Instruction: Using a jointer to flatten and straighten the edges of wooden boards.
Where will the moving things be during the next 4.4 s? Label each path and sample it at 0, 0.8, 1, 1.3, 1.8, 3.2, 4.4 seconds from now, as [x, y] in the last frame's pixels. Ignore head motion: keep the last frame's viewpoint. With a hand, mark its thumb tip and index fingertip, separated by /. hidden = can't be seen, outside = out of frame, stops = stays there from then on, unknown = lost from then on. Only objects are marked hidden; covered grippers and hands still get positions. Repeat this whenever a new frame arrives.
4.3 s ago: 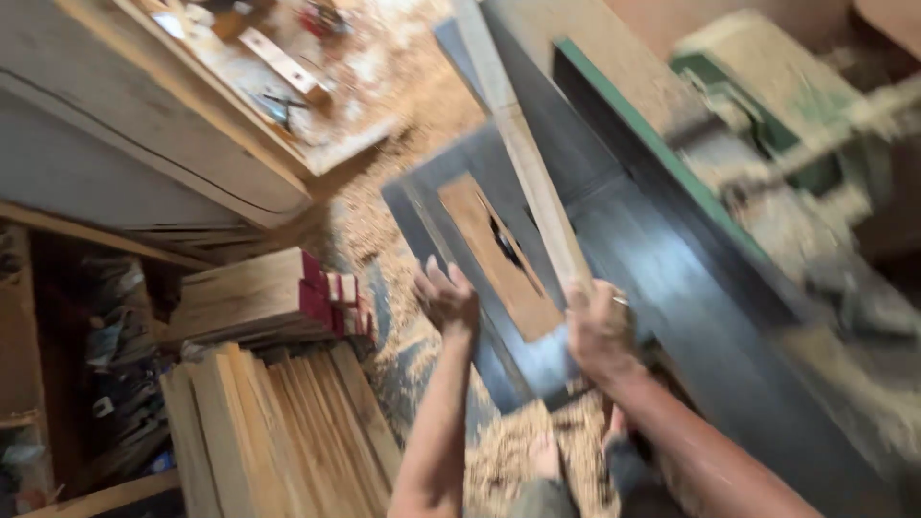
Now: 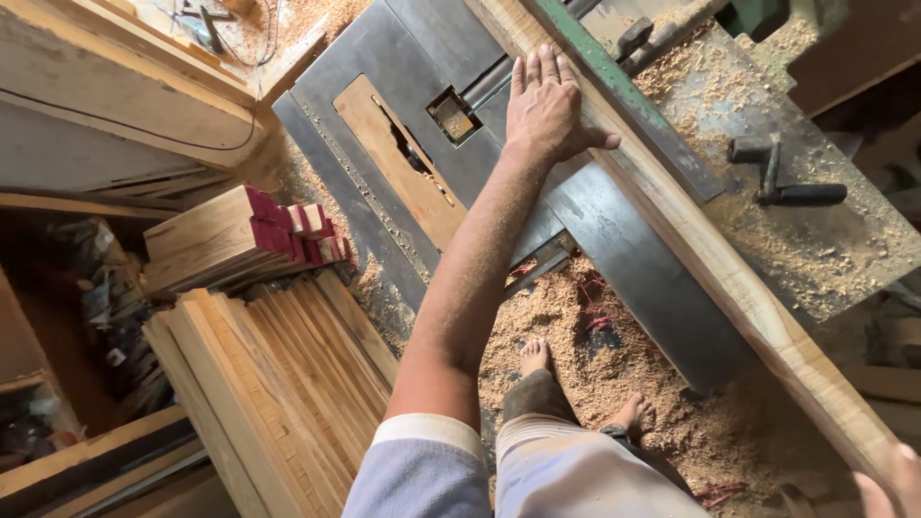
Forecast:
long wooden board with a knot: [705, 252] [653, 197] [651, 190] [640, 180] [607, 144] [525, 52] [466, 10]
left hand: [619, 151]/[556, 53] [597, 126]/[534, 35] [593, 117]/[529, 26] [584, 103]/[521, 14] [551, 67]/outside outside [636, 174]/[614, 112]

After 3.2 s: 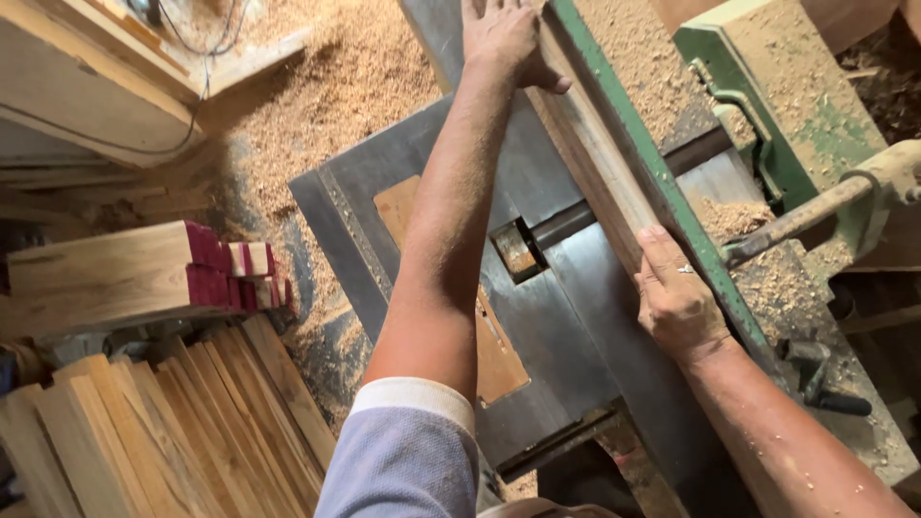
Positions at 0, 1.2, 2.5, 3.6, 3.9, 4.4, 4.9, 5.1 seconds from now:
long wooden board with a knot: [619, 201] [571, 134] [605, 186] [557, 106] [556, 123] [541, 88] outside outside
left hand: [559, 87]/outside [715, 383]/[705, 308] [674, 328]/[638, 216] [637, 217]/[594, 116] [527, 254]/[486, 207] [410, 350]/[357, 335] [399, 354]/[345, 339] [401, 355]/[351, 337]
right hand: [642, 276]/[644, 245] [577, 170]/[577, 138] [696, 415]/[702, 389] [667, 303]/[667, 277] [639, 282]/[639, 252] [607, 212]/[606, 179] [526, 97]/[528, 70] [454, 144]/[455, 120]

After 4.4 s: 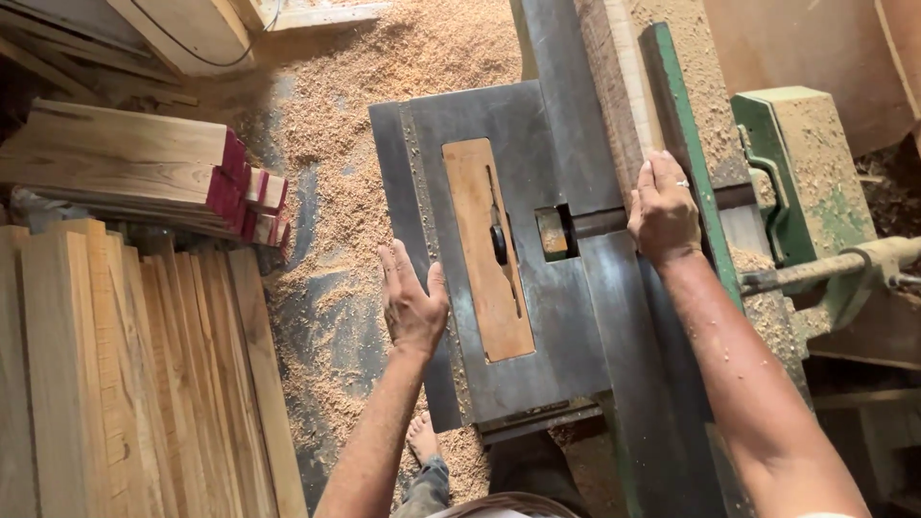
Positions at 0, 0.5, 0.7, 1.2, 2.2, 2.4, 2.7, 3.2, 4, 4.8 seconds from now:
long wooden board with a knot: [616, 72] outside outside [527, 251] outside outside outside outside outside outside
left hand: [436, 266]/[391, 240] [430, 261]/[384, 236] [434, 260]/[390, 236] [573, 506]/[530, 462] outside outside outside outside outside outside
right hand: [637, 192]/[645, 162] [595, 82]/[605, 60] [534, 94]/[541, 74] [522, 510]/[534, 474] outside outside outside outside outside outside

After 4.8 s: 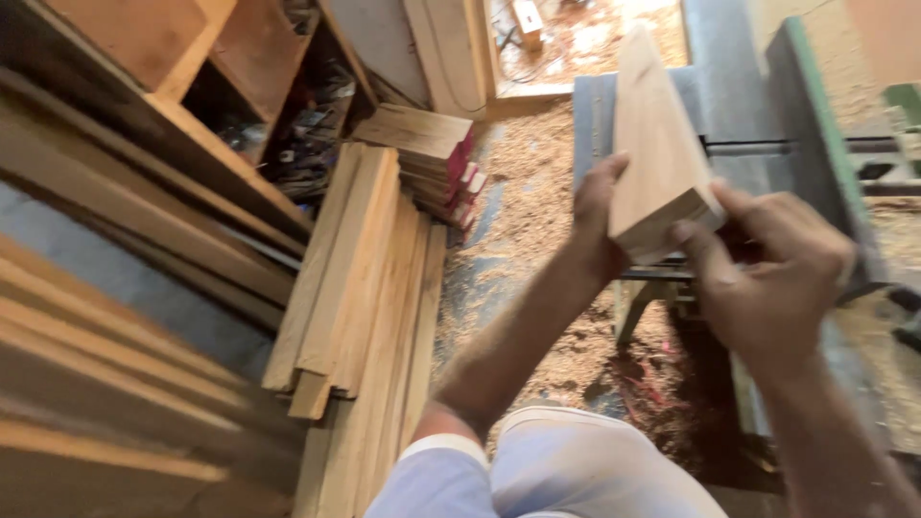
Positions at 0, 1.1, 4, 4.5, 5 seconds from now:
long wooden board with a knot: [655, 144] [639, 143] outside outside [858, 458]
left hand: [621, 152]/[662, 158] [607, 148]/[635, 154] outside outside/[843, 465] [844, 381]/[824, 300]
right hand: [677, 223]/[706, 187] [654, 225]/[683, 190] unknown

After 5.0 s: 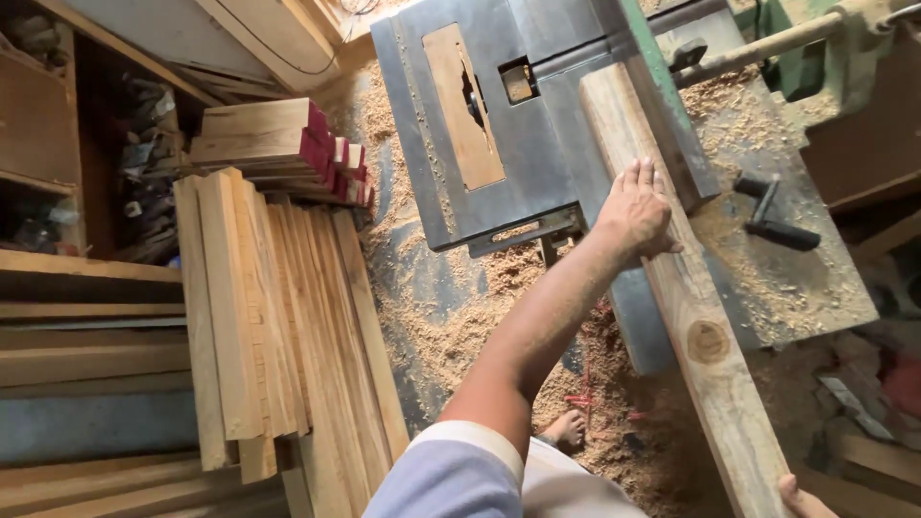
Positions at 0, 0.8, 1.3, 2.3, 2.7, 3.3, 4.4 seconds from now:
long wooden board with a knot: [702, 324] [672, 311] [667, 311] [665, 302] [661, 293] [653, 273] [631, 223]
left hand: [680, 253]/[651, 173] [652, 233]/[627, 154] [649, 231]/[625, 151] [640, 216]/[616, 140] [635, 207]/[613, 136] [628, 195]/[606, 123] [616, 163]/[599, 127]

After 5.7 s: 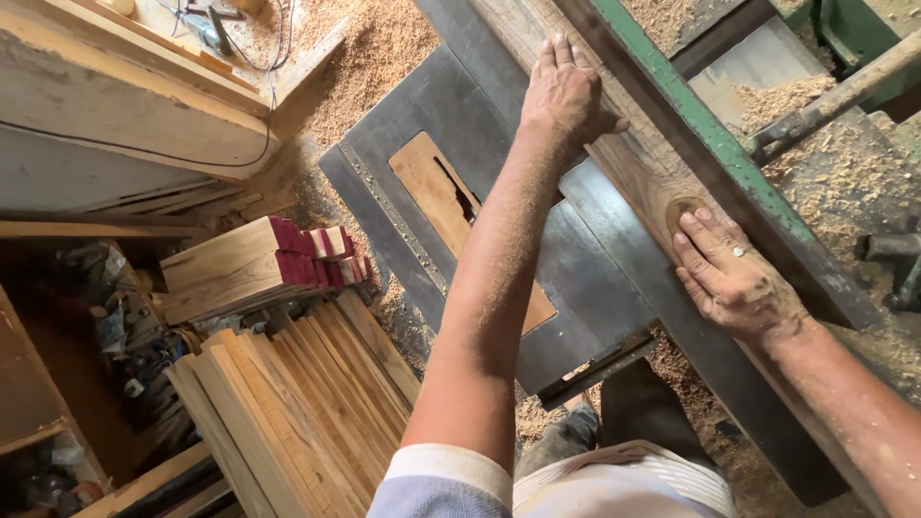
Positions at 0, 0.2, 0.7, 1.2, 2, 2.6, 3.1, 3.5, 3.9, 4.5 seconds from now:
long wooden board with a knot: [684, 213] [675, 198] [658, 172] [636, 146] [620, 125] [604, 93] [592, 76] [576, 63] [553, 45] [620, 165]
left hand: [627, 127]/[571, 45] [621, 117]/[564, 33] [606, 95]/[553, 16] [583, 72]/outside [570, 50]/outside [554, 18]/outside [540, 2]/outside outside outside [752, 236]/[713, 179]
right hand: [683, 270]/[678, 234] [675, 258]/[672, 223] [660, 233]/[654, 197] [636, 206]/[631, 173] [620, 178]/[614, 146] [604, 144]/[598, 112] [589, 126]/[584, 94] [574, 113]/[569, 82] [560, 97]/[546, 66] [546, 98]/[537, 74]

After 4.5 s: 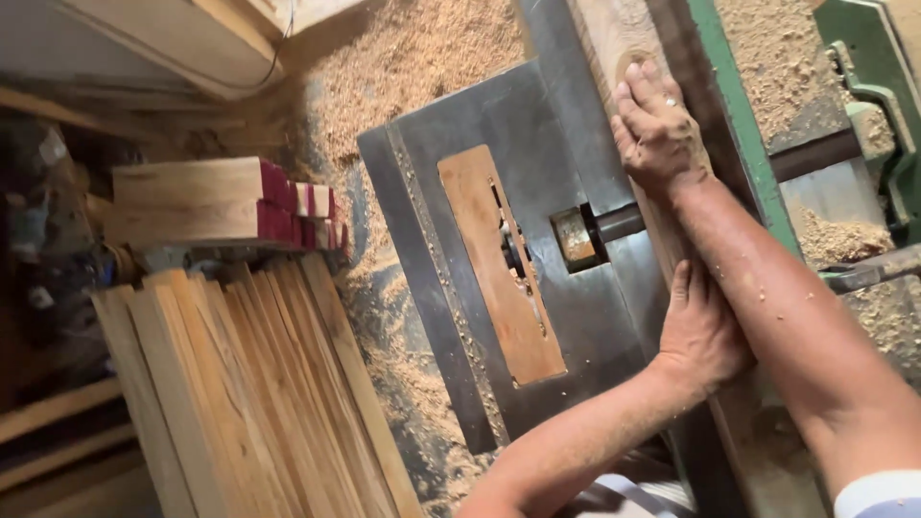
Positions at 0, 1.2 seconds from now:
long wooden board with a knot: [665, 216] [683, 191]
left hand: [759, 328]/[746, 262] [758, 259]/[738, 201]
right hand: [617, 116]/[618, 86] [621, 67]/[618, 32]

